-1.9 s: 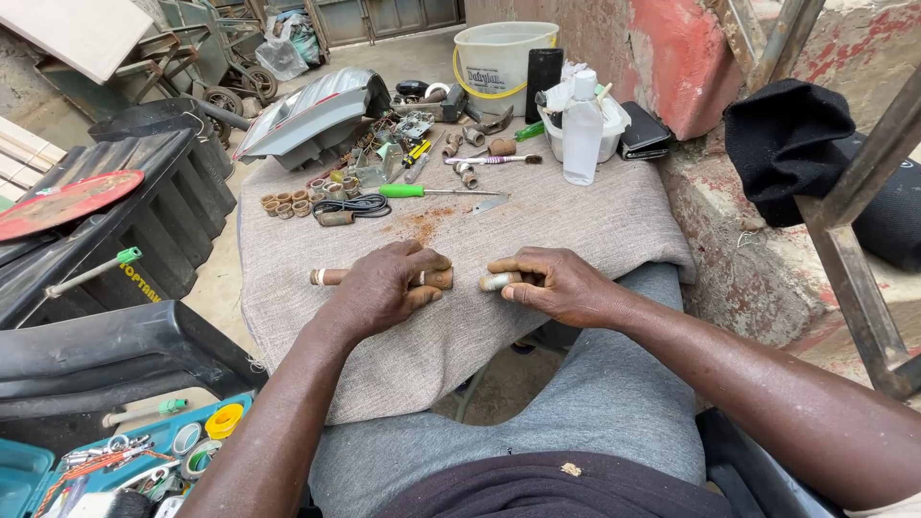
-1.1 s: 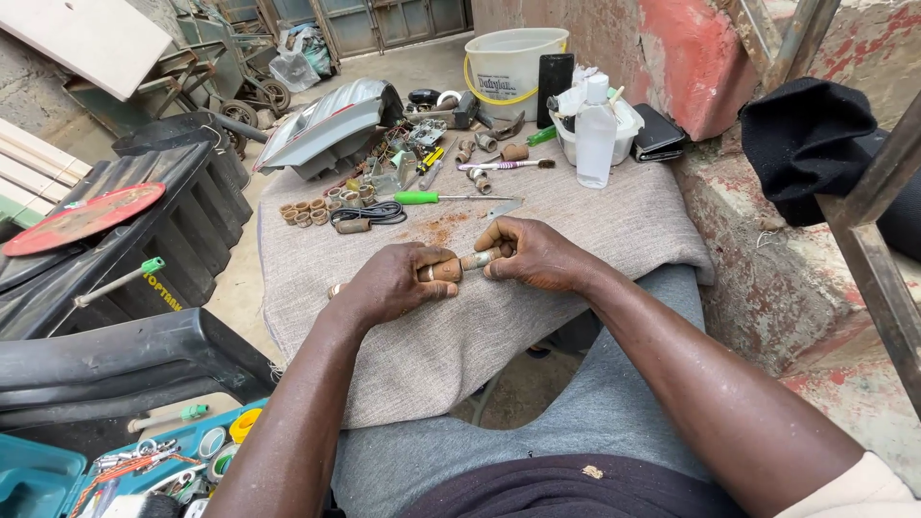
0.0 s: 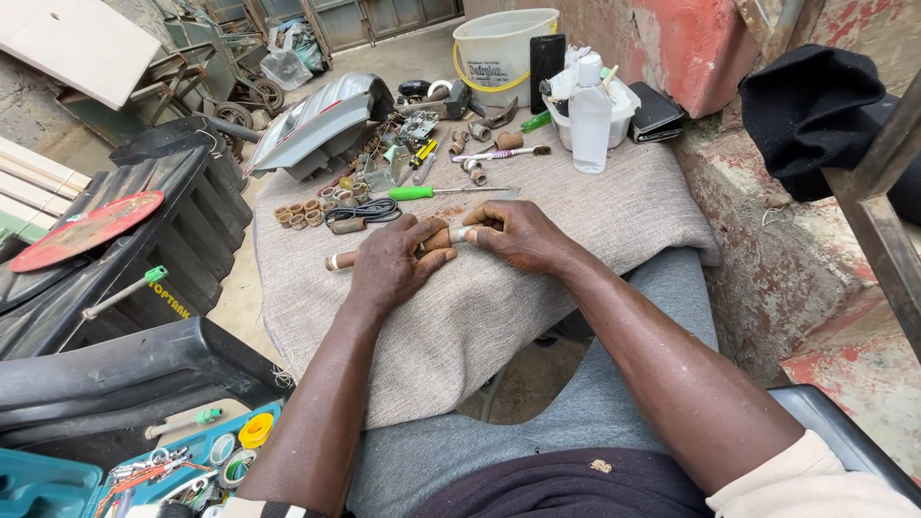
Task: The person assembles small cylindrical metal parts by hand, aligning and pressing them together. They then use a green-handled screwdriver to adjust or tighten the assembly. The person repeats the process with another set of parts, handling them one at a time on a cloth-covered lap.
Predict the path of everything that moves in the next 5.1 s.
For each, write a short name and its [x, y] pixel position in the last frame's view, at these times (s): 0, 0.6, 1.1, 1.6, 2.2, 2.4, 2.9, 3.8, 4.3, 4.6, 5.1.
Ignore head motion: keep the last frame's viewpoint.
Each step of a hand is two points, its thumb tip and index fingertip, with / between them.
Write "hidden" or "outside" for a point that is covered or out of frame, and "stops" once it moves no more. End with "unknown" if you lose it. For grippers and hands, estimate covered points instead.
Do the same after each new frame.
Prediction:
right hand: [468, 233]/[464, 224] [462, 213]/[472, 235] [457, 208]/[470, 226] [465, 231]/[477, 235] [462, 206]/[479, 247] [464, 201]/[490, 251] [466, 242]/[477, 232] [470, 214]/[490, 253] [471, 253]/[477, 231] [466, 238]/[479, 243] [467, 249]/[471, 236]

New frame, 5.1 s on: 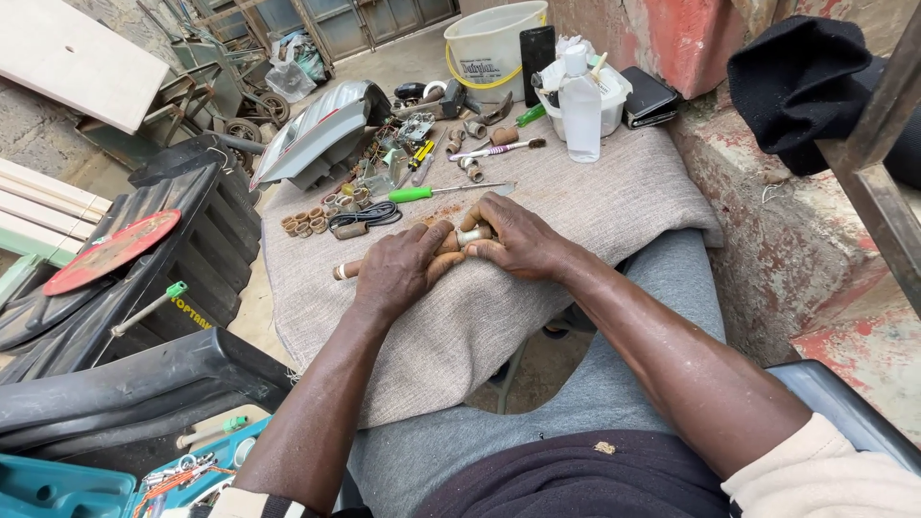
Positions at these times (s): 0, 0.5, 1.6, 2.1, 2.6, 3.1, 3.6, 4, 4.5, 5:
right hand: [464, 244]/[468, 231] [468, 230]/[472, 227] [473, 243]/[474, 227] [468, 198]/[484, 247] [470, 226]/[478, 224] [466, 198]/[487, 247] [462, 209]/[491, 243] [465, 215]/[483, 242] [466, 209]/[489, 236] [465, 220]/[485, 236]

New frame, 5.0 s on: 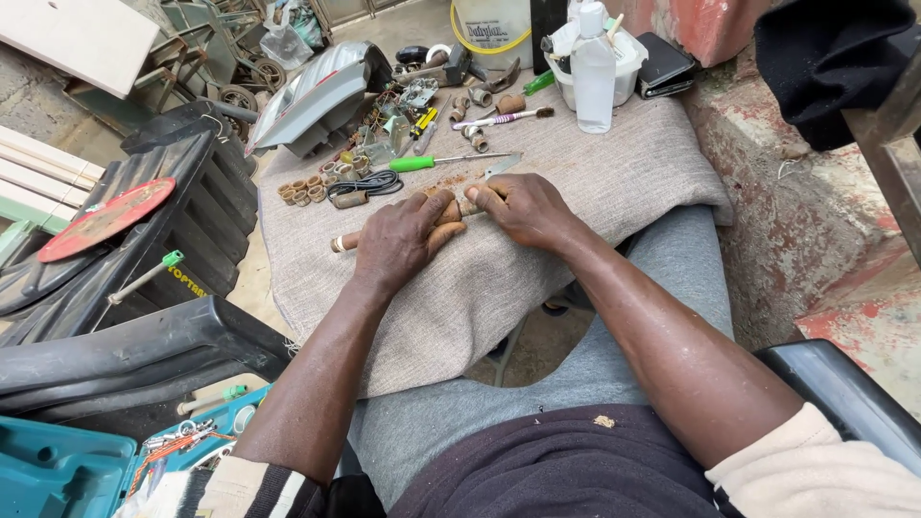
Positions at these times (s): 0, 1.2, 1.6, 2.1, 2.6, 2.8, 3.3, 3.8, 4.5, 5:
right hand: [469, 189]/[489, 208] [473, 197]/[478, 203] [483, 209]/[480, 190] [483, 208]/[479, 190] [475, 191]/[475, 200] [475, 190]/[477, 189] [472, 202]/[481, 186] [473, 171]/[495, 215] [465, 175]/[494, 215] [464, 170]/[498, 218]

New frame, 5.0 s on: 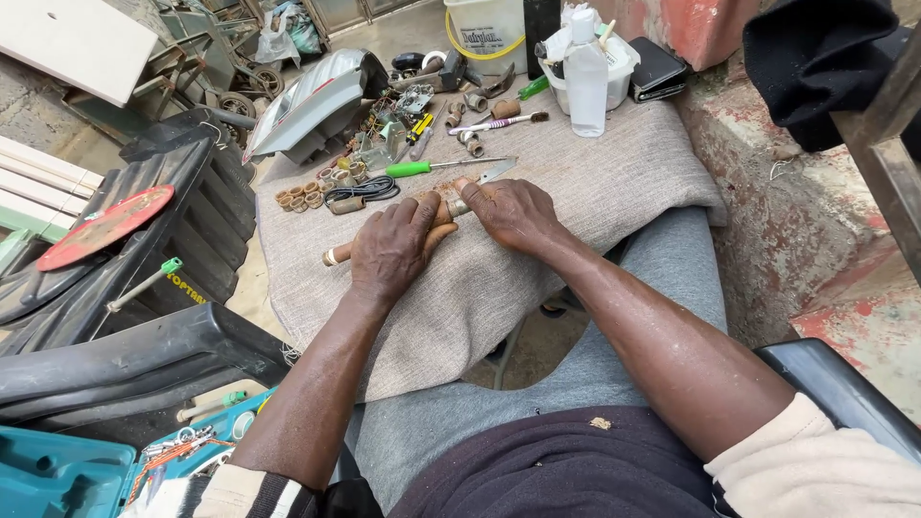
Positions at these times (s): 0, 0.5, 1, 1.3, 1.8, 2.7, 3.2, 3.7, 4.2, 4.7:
rusty brown pipe with coupling: [389, 235] [395, 238] [391, 232] [391, 234] [391, 213] [394, 218] [398, 220] stops
silver metal elbow fitting: [460, 206] [464, 223] [455, 210] [465, 208] [471, 210] [471, 203] [473, 207] [476, 210] stops
left hand: [453, 228]/[439, 195] [460, 248]/[432, 241] [444, 242]/[420, 239] [458, 234]/[435, 229] [435, 204]/[431, 207] [447, 223]/[437, 213] stops
right hand: [458, 176]/[493, 223] [455, 193]/[481, 220] [467, 199]/[461, 196] [476, 190]/[479, 208] [460, 225]/[487, 229] [474, 217]/[472, 197] [461, 198]/[490, 216] [474, 196]/[490, 223] [476, 212]/[486, 203] [480, 223]/[486, 199]

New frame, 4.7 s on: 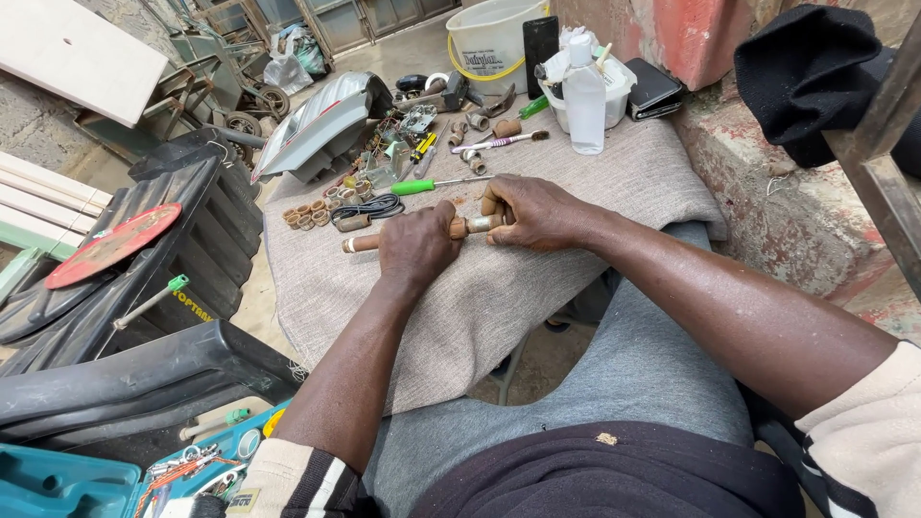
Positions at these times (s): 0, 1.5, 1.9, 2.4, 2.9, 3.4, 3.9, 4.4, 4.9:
right hand: [484, 238]/[489, 215] [482, 233]/[483, 212] [475, 214]/[483, 222] [482, 199]/[482, 209] [471, 199]/[500, 235] [472, 220]/[497, 223] [474, 188]/[496, 238] [473, 209]/[500, 228] [483, 224]/[486, 214]

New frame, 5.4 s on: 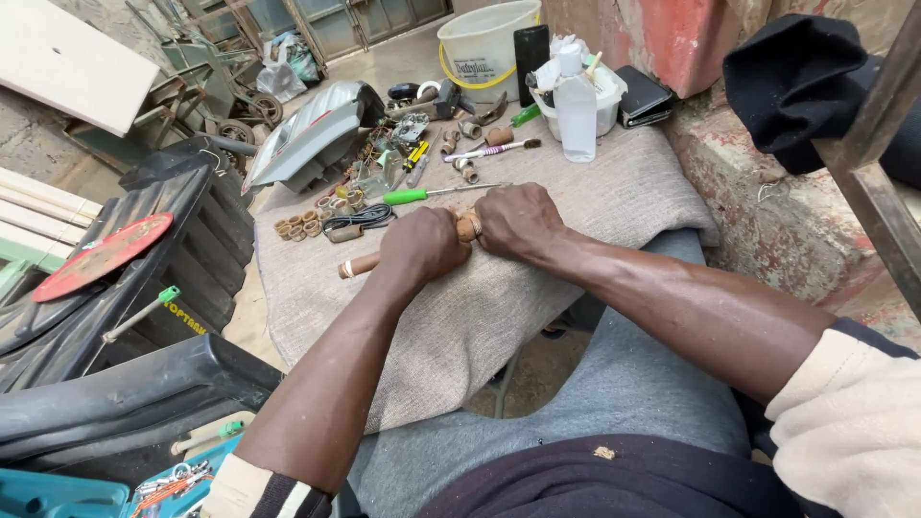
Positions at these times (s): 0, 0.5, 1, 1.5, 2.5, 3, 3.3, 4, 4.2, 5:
rusty brown pipe with coupling: [407, 249] [404, 215] [410, 246] [401, 198] [386, 203] [393, 241] [389, 211] [385, 227] [383, 210] [381, 223]
silver metal elbow fitting: [479, 223] [490, 232] [483, 215] [489, 235] [476, 237] [471, 219] [477, 246] [463, 220] [467, 237] [461, 222]
left hand: [459, 247]/[448, 239] [464, 207]/[449, 219] [467, 241]/[454, 241] [461, 209]/[444, 218] [446, 207]/[435, 213] [449, 234]/[441, 235] [442, 218]/[442, 219] [433, 215]/[427, 226] [436, 210]/[433, 216] [433, 217]/[424, 232]
right hand: [480, 206]/[498, 227] [467, 262]/[506, 260] [487, 200]/[505, 218] [465, 258]/[500, 261] [456, 259]/[496, 270] [475, 208]/[492, 223] [458, 283]/[492, 283] [469, 223]/[485, 226] [448, 266]/[484, 270] [464, 223]/[483, 234]

